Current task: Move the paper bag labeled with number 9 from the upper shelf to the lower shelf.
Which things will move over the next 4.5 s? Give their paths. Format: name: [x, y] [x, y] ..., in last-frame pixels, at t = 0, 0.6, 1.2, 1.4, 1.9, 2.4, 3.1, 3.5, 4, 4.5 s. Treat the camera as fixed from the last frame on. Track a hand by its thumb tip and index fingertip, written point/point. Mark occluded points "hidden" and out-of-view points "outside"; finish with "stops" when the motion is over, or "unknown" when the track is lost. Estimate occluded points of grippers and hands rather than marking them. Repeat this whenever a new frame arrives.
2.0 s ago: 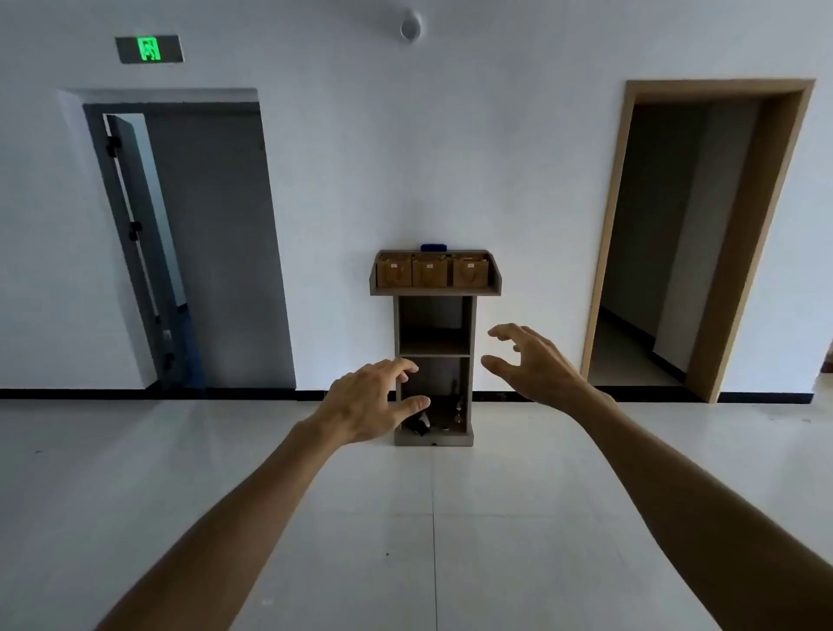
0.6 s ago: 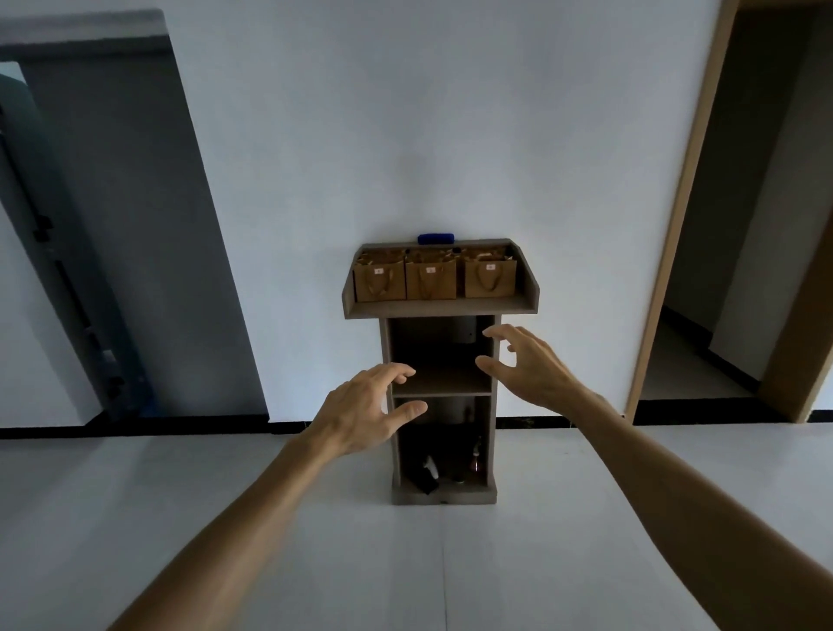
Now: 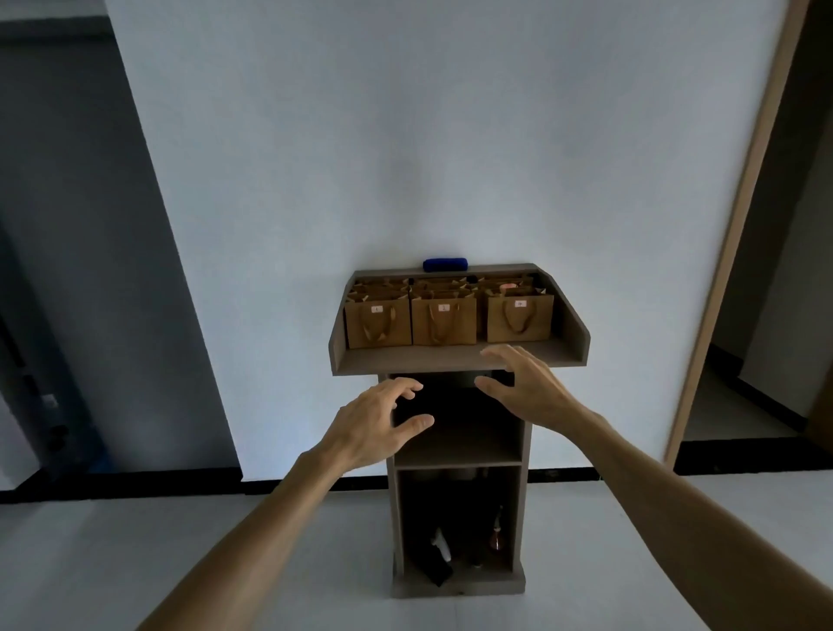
left hand: [430, 416]/[420, 383] [411, 343]/[407, 329] [388, 318]/[384, 309] [375, 310]/[373, 302] [360, 297]/[366, 295] [362, 286]/[366, 283] [368, 287]/[370, 284] [369, 287]/[370, 284] [375, 286]/[372, 280] [375, 287]/[375, 293]
right hand: [476, 379]/[480, 354] [448, 323]/[449, 307] [413, 297]/[410, 288] [401, 292]/[398, 287] [390, 294]/[388, 295] [390, 297]/[387, 298] [392, 281]/[388, 281] [391, 284]/[389, 287] [393, 292]/[389, 293] [393, 277]/[392, 277]

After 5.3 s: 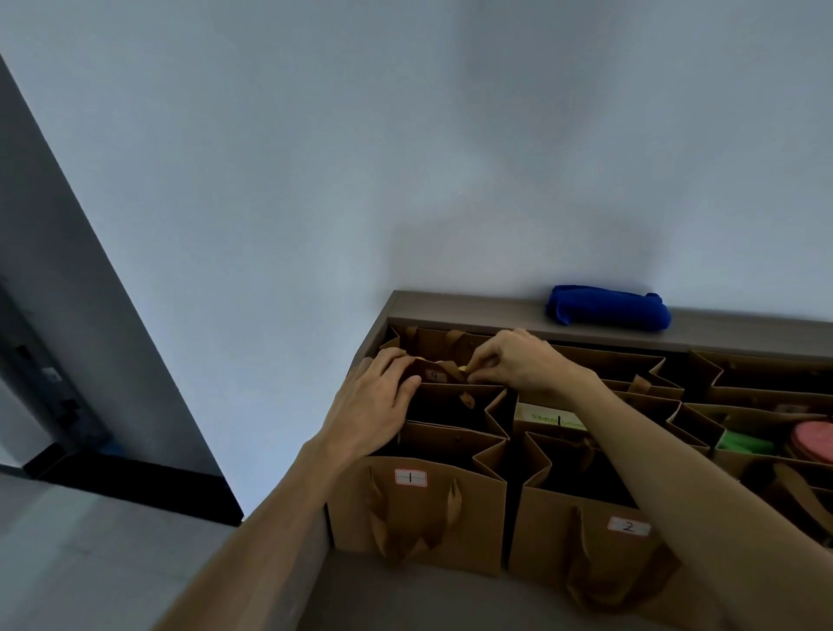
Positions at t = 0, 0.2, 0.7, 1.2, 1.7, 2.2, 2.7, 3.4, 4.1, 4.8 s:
brown paper bag labeled 9: [436, 362] [443, 368] [445, 364] [445, 352] [446, 283] [452, 321] [434, 367] outside outside outside
left hand: [415, 377]/[414, 359] [413, 376]/[414, 370] [415, 374]/[411, 354] [407, 359]/[397, 327] [407, 279]/[361, 246] [405, 312]/[365, 280] [363, 367]/[359, 334] [499, 598]/[515, 520] outside outside
right hand: [469, 378]/[463, 376] [472, 394]/[462, 387] [480, 383]/[474, 379] [485, 359]/[476, 360] [529, 259]/[513, 256] [540, 257]/[543, 225] [511, 362]/[551, 315] outside outside outside

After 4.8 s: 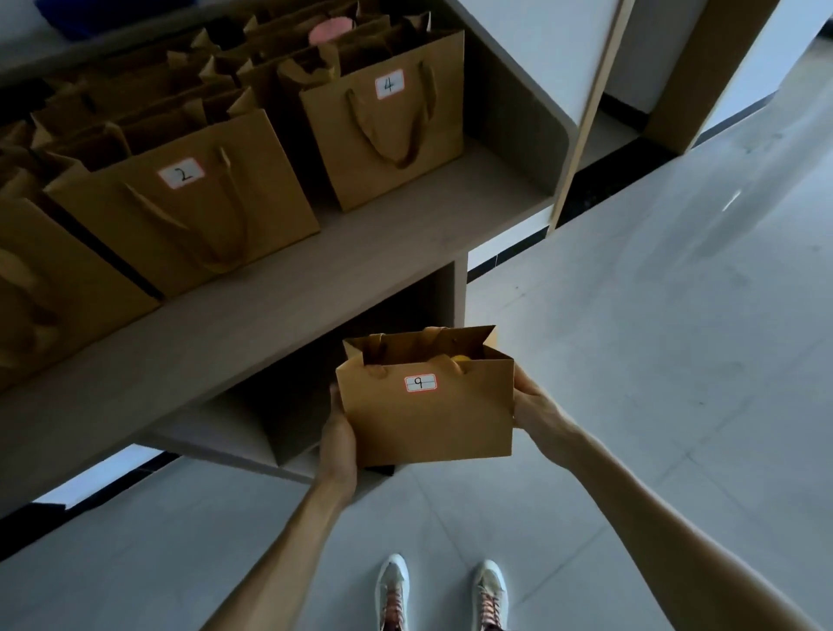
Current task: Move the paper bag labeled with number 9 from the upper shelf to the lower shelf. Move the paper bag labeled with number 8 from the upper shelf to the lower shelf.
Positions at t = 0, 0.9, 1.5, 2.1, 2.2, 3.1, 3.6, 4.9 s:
brown paper bag labeled 9: [427, 401] [386, 353] [382, 354] [400, 315] [400, 318] [399, 345] [399, 345] hidden
left hand: [347, 389]/[377, 387] [335, 337]/[328, 331] [331, 354]/[335, 352] [377, 320]/[383, 310] [377, 323]/[383, 312] [344, 351]/[357, 352] [154, 184]/[181, 176] [101, 99]/[133, 131]
right hand: [490, 365]/[473, 359] [435, 344]/[423, 343] [440, 383]/[424, 376] [441, 358]/[429, 331] [438, 360]/[428, 336] [445, 362]/[443, 353] [336, 178]/[333, 162] [159, 126]/[159, 101]

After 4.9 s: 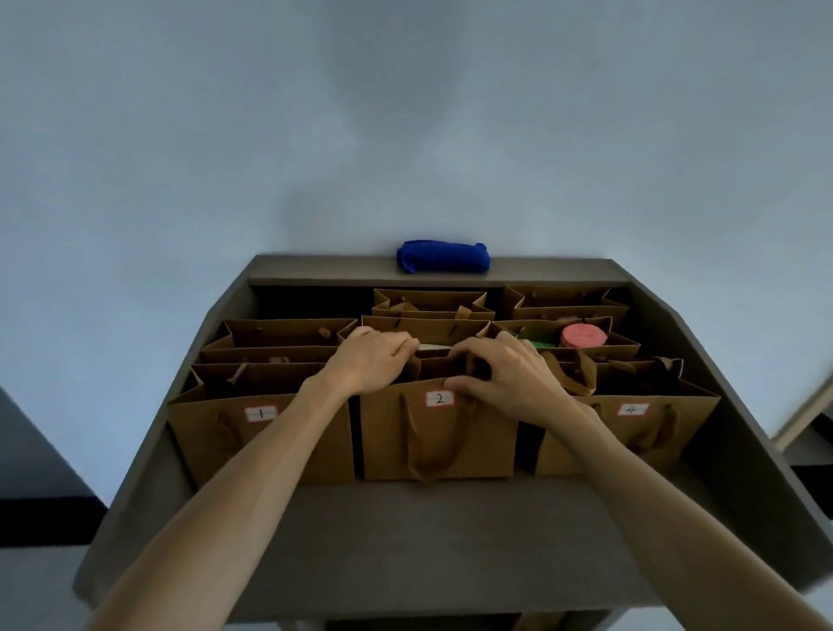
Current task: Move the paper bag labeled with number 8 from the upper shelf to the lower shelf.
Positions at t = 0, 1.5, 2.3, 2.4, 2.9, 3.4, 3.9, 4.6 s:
brown paper bag labeled 8: [427, 338] [423, 341] [425, 341] [425, 338] [442, 292] [428, 272] [378, 261] [540, 414]
left hand: [415, 338]/[416, 354] [401, 347]/[403, 304] [383, 301]/[371, 282] [384, 296]/[363, 277] [398, 273]/[360, 251] [370, 252]/[344, 235] [301, 248]/[302, 238] [419, 368]/[439, 343]
right hand: [447, 377]/[450, 353] [442, 352]/[449, 346] [429, 337]/[435, 336] [430, 331]/[434, 329] [455, 251]/[458, 264] [440, 215]/[437, 208] [431, 233]/[457, 232] [697, 404]/[654, 378]

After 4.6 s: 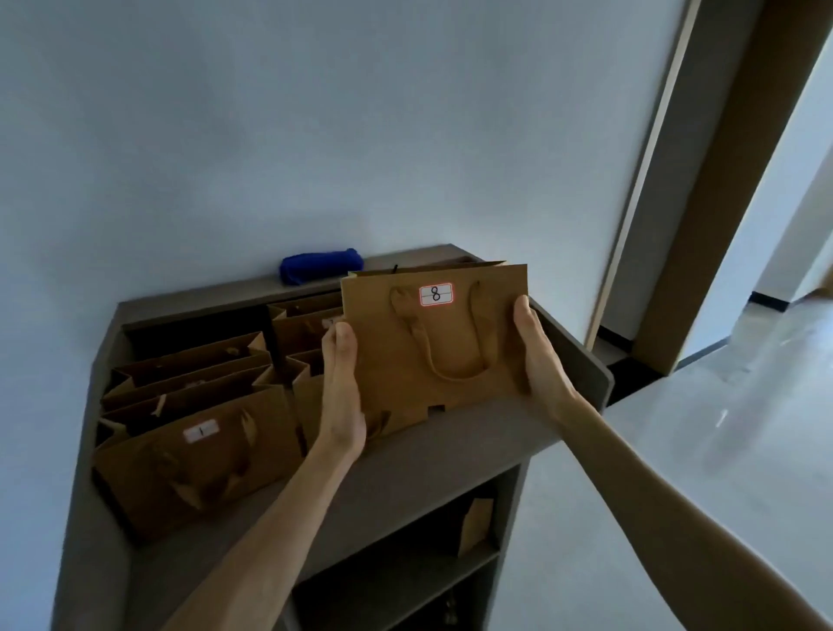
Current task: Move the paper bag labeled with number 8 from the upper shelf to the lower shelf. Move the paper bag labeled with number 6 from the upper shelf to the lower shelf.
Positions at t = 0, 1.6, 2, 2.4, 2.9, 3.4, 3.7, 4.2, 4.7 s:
brown paper bag labeled 8: [437, 338] [457, 618] [436, 573] [433, 574] [435, 570] [429, 554] [451, 552] stops
left hand: [352, 325]/[356, 313] [400, 608]/[417, 619] [379, 563]/[393, 563] [362, 564]/[363, 564] [369, 572]/[369, 563] [387, 516]/[385, 501] [393, 525]/[392, 515] [424, 548]/[429, 556] [485, 497]/[486, 496]
right hand: [514, 295]/[495, 298] outside [491, 565]/[479, 564] unknown

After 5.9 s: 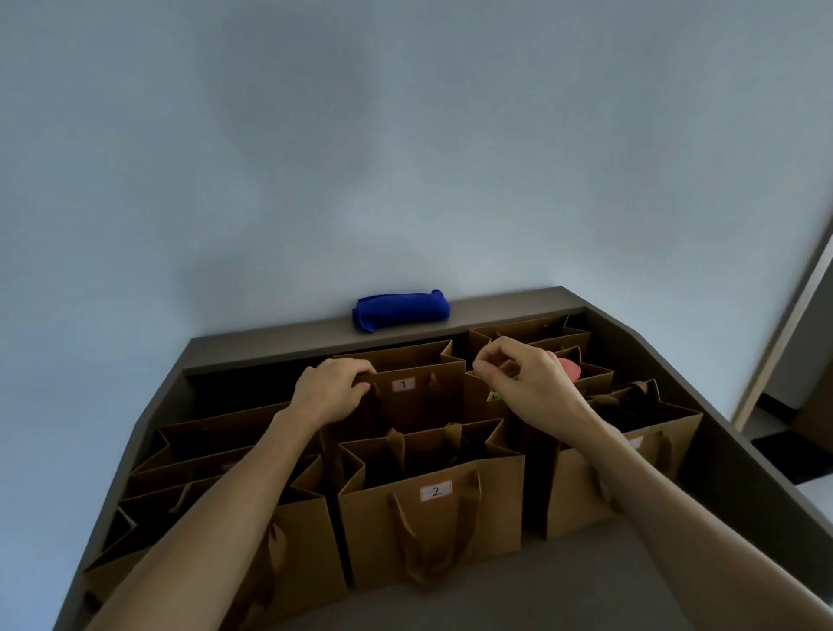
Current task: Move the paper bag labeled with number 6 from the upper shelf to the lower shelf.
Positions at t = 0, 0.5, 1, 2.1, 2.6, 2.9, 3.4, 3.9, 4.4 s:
brown paper bag labeled 6 with pink-lidded item: [573, 377] [573, 377] [573, 377] [573, 377] [573, 377] [555, 388] [537, 383] [554, 390] [561, 394]
brown paper bag labeled 4: [627, 462] [627, 462] [627, 462] [600, 462] [597, 452] [602, 468] [615, 476] [618, 467] [621, 466]
left hand: [371, 382]/[379, 373] [367, 404]/[371, 397] [360, 390]/[363, 385] [556, 407]/[567, 399] [548, 400]/[557, 391] [535, 390]/[539, 377] [515, 364]/[517, 356] [538, 398]/[535, 388] [541, 414]/[546, 405]
right hand: [479, 364]/[475, 362] [451, 341]/[448, 343] [444, 347]/[441, 350] [621, 396]/[612, 391] [608, 381]/[597, 369] [623, 399]/[614, 396] [638, 407]/[628, 406] [623, 379]/[612, 380] [558, 335]/[552, 333]

